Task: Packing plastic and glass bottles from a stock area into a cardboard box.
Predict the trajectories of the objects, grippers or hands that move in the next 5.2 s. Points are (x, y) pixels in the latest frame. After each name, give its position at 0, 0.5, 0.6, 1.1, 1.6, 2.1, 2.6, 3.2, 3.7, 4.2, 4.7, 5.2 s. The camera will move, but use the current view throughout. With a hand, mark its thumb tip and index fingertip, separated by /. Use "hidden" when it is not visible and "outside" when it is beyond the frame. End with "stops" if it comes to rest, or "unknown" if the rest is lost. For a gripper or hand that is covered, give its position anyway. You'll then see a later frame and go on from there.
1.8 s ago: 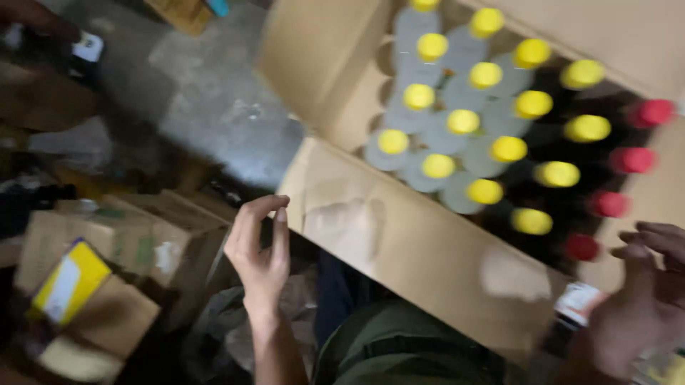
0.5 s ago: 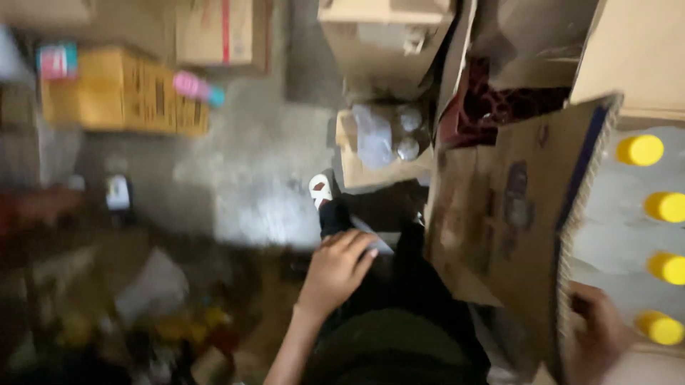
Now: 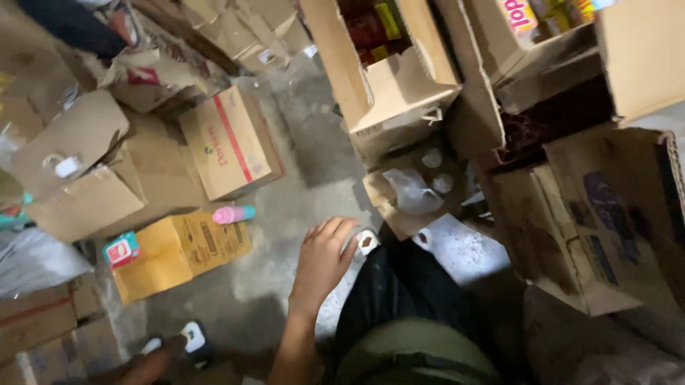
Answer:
white translucent plastic bag: hidden hidden hidden hidden hidden hidden (335, 136) (305, 109) (321, 120) (317, 121) (298, 100) (258, 84)
left hand: (360, 238)/(360, 225) (316, 216)/(321, 206) (295, 206)/(301, 194) (229, 124)/(236, 99) (268, 142)/(264, 110) (301, 142)/(309, 118) (322, 160)/(334, 140) (291, 106)/(319, 96) (322, 127)/(339, 116) (314, 128)/(334, 114) (297, 107)/(306, 87) (245, 88)/(282, 76)

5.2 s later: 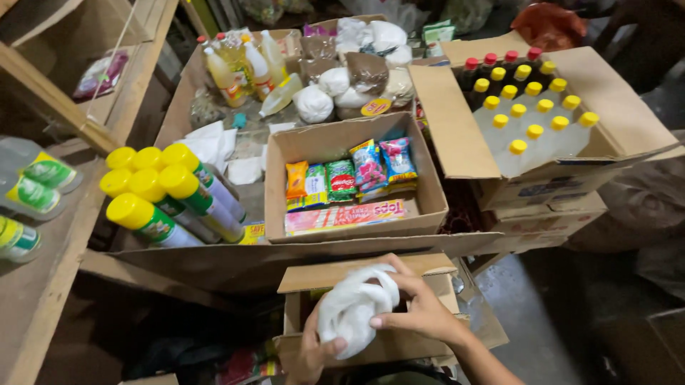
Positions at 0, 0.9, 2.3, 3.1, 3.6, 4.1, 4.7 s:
white translucent plastic bag: (355, 310) (336, 339) hidden (403, 321) (504, 217) (505, 229) (464, 163)
left hand: (342, 334)/(343, 291) (317, 327)/(334, 309) unknown
right hand: (374, 331)/(363, 289) (356, 315)/(350, 315) (363, 275)/(355, 238) (432, 276)/(406, 287) (547, 227)/(505, 207) (525, 232)/(519, 213) (426, 301)/(406, 284)

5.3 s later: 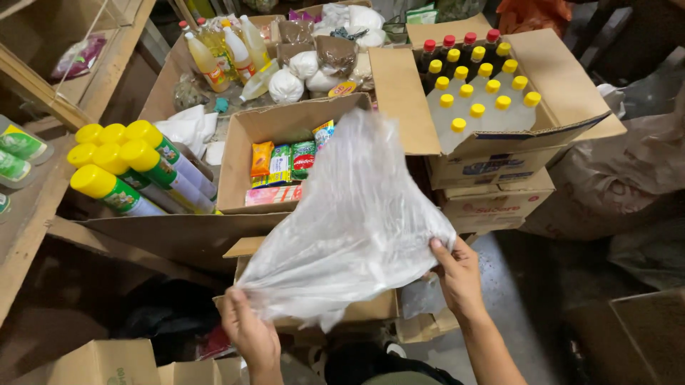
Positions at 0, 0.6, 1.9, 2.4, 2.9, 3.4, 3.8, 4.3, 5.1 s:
white translucent plastic bag: (348, 230) (363, 243) (369, 265) (363, 246) (395, 266) (380, 208) (327, 253) (324, 289) (326, 297)
left hand: (238, 291)/(257, 295) (362, 310)/(361, 304) (303, 331)/(314, 315) (330, 286)/(330, 283) (346, 298)/(350, 276) (244, 246)/(223, 230) (336, 266)/(325, 237) (366, 297)/(358, 281) (285, 284)/(295, 269)
right hand: (435, 240)/(426, 235) (386, 290)/(385, 266) (485, 230)/(444, 228) (421, 312)/(414, 307) (441, 234)/(413, 228) (478, 196)/(477, 180) (394, 274)/(386, 264) (392, 275)/(381, 260) (424, 248)/(434, 207)

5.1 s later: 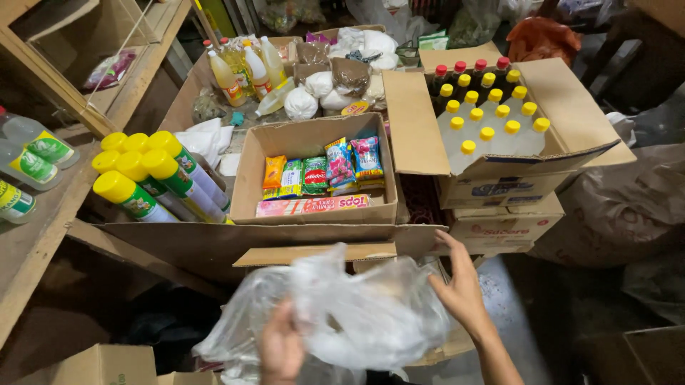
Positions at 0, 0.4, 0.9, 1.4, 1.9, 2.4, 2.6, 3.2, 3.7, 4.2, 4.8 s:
white translucent plastic bag: (326, 319) (350, 331) (362, 313) (392, 316) (394, 317) (367, 306) (356, 300) (384, 324) (394, 328) (395, 297) (371, 323)
left hand: (286, 303)/(297, 289) (317, 309)/(321, 293) (375, 327)/(347, 273) (304, 314)/(310, 302) (363, 356)/(364, 313) (310, 309)/(267, 269) (339, 325)/(282, 288) (285, 318)/(290, 296) (322, 384)/(338, 367) (316, 341)/(271, 302) (283, 337)/(289, 294)
right hand: (428, 274)/(439, 233) (411, 310)/(397, 292) (429, 273)/(414, 260) (481, 262)/(480, 252) (382, 342)/(366, 303) (401, 291)/(392, 301) (391, 297)/(379, 289) (461, 324)/(432, 292) (405, 305)/(401, 250) (422, 262)/(422, 245) (423, 262)/(417, 254)

